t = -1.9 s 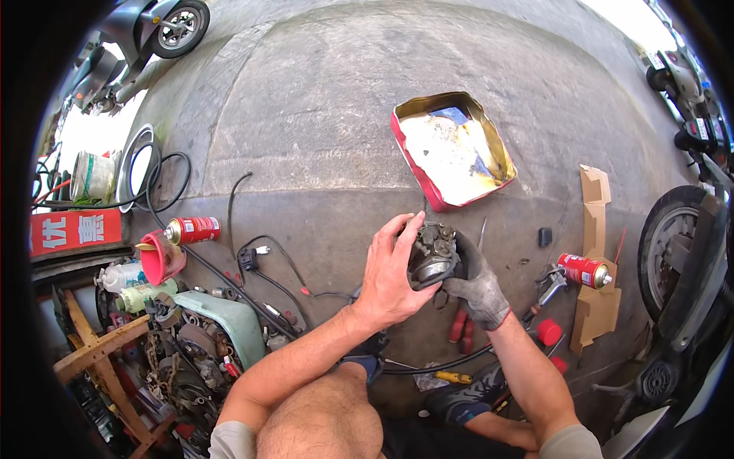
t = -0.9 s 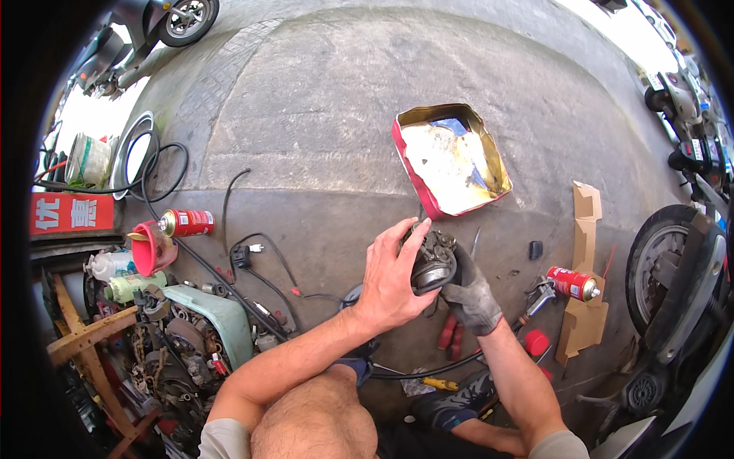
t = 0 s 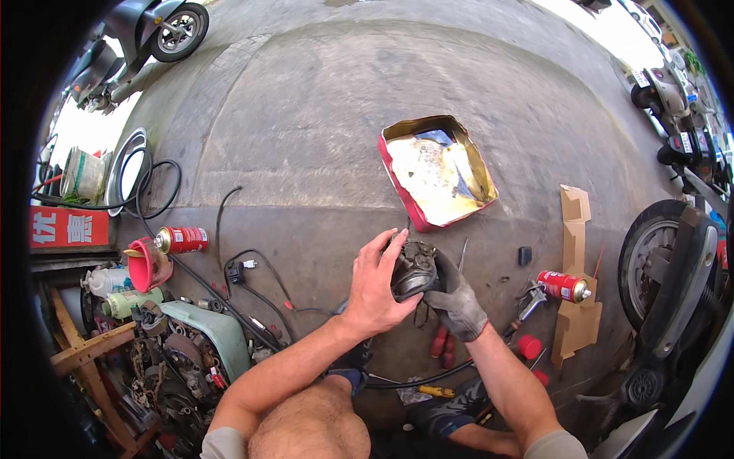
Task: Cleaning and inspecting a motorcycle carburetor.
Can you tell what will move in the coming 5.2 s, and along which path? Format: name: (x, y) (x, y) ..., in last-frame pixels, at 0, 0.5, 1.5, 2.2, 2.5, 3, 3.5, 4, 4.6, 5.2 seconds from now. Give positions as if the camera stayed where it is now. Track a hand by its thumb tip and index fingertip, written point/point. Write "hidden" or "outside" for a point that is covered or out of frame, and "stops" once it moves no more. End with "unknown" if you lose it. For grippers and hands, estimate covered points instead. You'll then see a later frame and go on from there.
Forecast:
metal carburetor: (415, 270) (413, 269) (404, 256) (390, 258) (382, 263) (392, 260) (396, 266) stops
left hand: (414, 293)/(406, 232) (411, 291)/(400, 229) (402, 250)/(385, 221) (375, 247)/(383, 232) (363, 247)/(381, 239) (383, 260)/(379, 227) (395, 271)/(378, 231) (398, 270)/(379, 234) (403, 269)/(378, 239) (397, 271)/(374, 239)
right hand: (425, 298)/(426, 248) (421, 296)/(425, 252) (413, 253)/(421, 240) (417, 270)/(422, 249) (415, 276)/(418, 251) (398, 274)/(413, 248) (396, 277)/(421, 254) (399, 277)/(417, 252) (402, 278)/(421, 256) (407, 274)/(422, 245)

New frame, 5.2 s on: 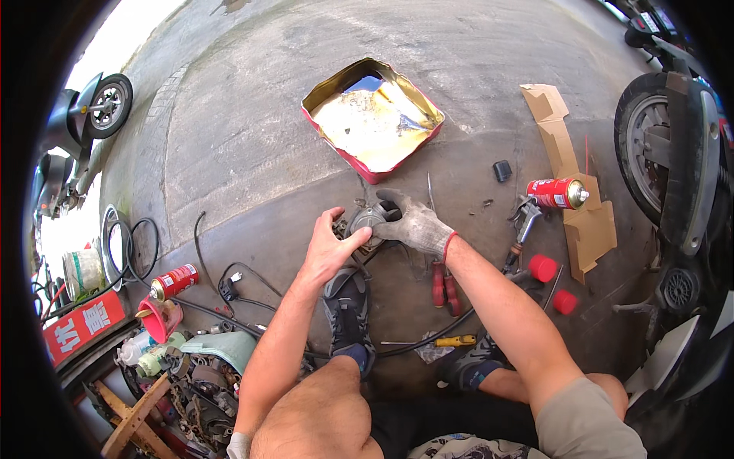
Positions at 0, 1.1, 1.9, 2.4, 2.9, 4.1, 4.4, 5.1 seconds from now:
long red-handled screwdriver: (447, 275) (447, 275) (447, 275) (447, 275) (447, 275) (476, 256) (532, 255) (482, 271)
left hand: (366, 233)/(337, 208) (371, 231)/(340, 202) (381, 231)/(343, 206) stops
right hand: (374, 232)/(387, 197) (477, 214)/(477, 208) (400, 245)/(403, 238) (396, 244)/(403, 238) (397, 245)/(402, 235) (505, 302)/(514, 282) (594, 295)/(596, 264) (563, 308)/(561, 280)

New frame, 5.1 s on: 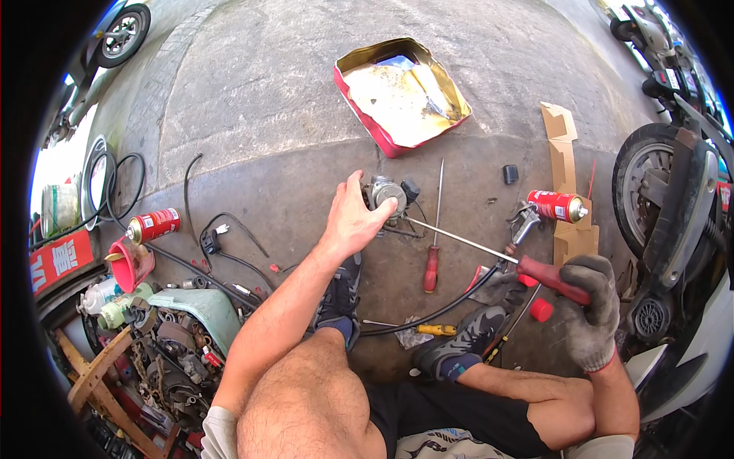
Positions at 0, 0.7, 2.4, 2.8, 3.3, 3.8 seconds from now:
right hand: (561, 303)/(569, 274) (557, 300)/(564, 273) (562, 296)/(560, 252) (565, 305)/(560, 256) (564, 304)/(563, 250) (567, 295)/(565, 248)

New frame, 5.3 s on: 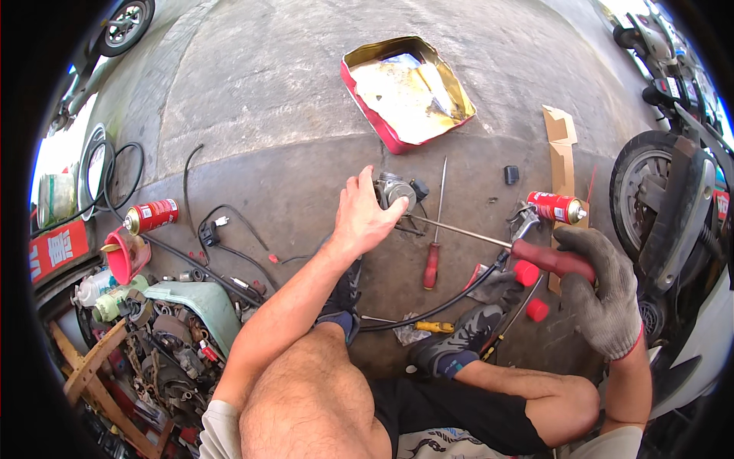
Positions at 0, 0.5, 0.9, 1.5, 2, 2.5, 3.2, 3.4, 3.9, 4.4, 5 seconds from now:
long red-handled screwdriver: (505, 244) (507, 244) (528, 236) (478, 245) (438, 247) stops
left hand: (403, 201)/(364, 168) (400, 202)/(361, 169) (398, 201)/(360, 169) (392, 202)/(358, 168) (395, 210)/(362, 171) (395, 213)/(364, 172) (399, 223)/(390, 187) (399, 224)/(390, 187) (397, 223)/(380, 178) (393, 217)/(370, 170) (390, 219)/(368, 170)
right hand: (568, 281)/(568, 236) (564, 283)/(566, 239) (585, 272)/(589, 238) (485, 290)/(498, 272) (491, 226)/(496, 215) (493, 203)/(494, 197) (409, 166)/(407, 161) (402, 163)/(399, 158) (389, 167)/(387, 160) (395, 166)/(395, 160) (384, 170)/(386, 164)

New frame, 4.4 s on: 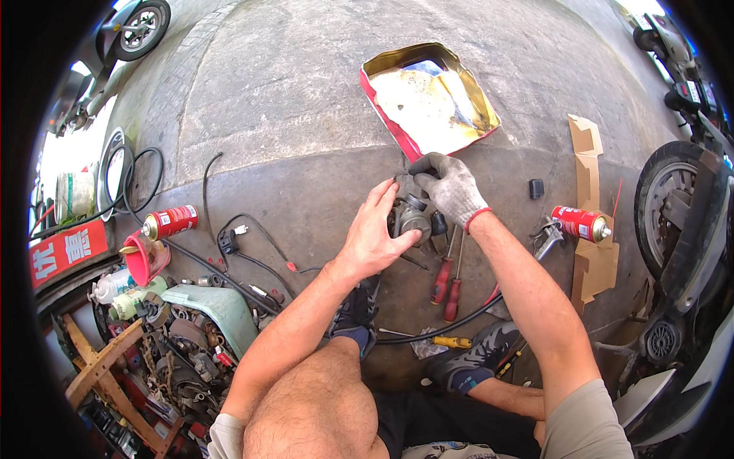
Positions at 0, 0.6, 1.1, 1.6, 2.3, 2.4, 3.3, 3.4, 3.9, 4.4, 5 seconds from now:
small dark screw: hidden hidden hidden hidden (394, 178) (395, 178) (396, 178) (398, 179) (435, 174) hidden hidden
right hand: (418, 180)/(418, 174) (406, 183)/(409, 177) (399, 184)/(401, 179) (397, 186)/(397, 177) (397, 187)/(393, 175) (399, 188)/(392, 174) (398, 188)/(391, 176) (397, 187)/(392, 176) (425, 180)/(422, 171) (430, 204)/(430, 196) (427, 207)/(427, 202)

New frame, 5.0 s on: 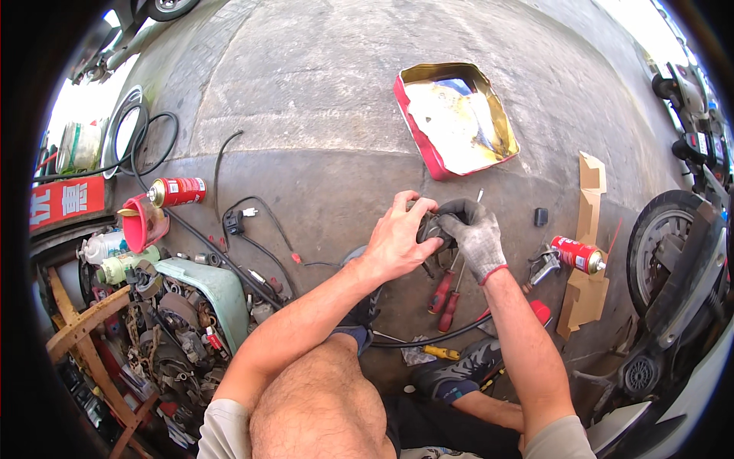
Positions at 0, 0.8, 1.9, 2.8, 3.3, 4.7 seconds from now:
long red-handled screwdriver: (460, 279) (460, 279) (460, 279) (490, 266) (541, 285) (524, 292)
right hand: (440, 219)/(440, 214) (442, 215)/(446, 212) (481, 219)/(482, 211) (485, 305)/(490, 308) (577, 346)/(591, 316) (559, 347)/(572, 325)

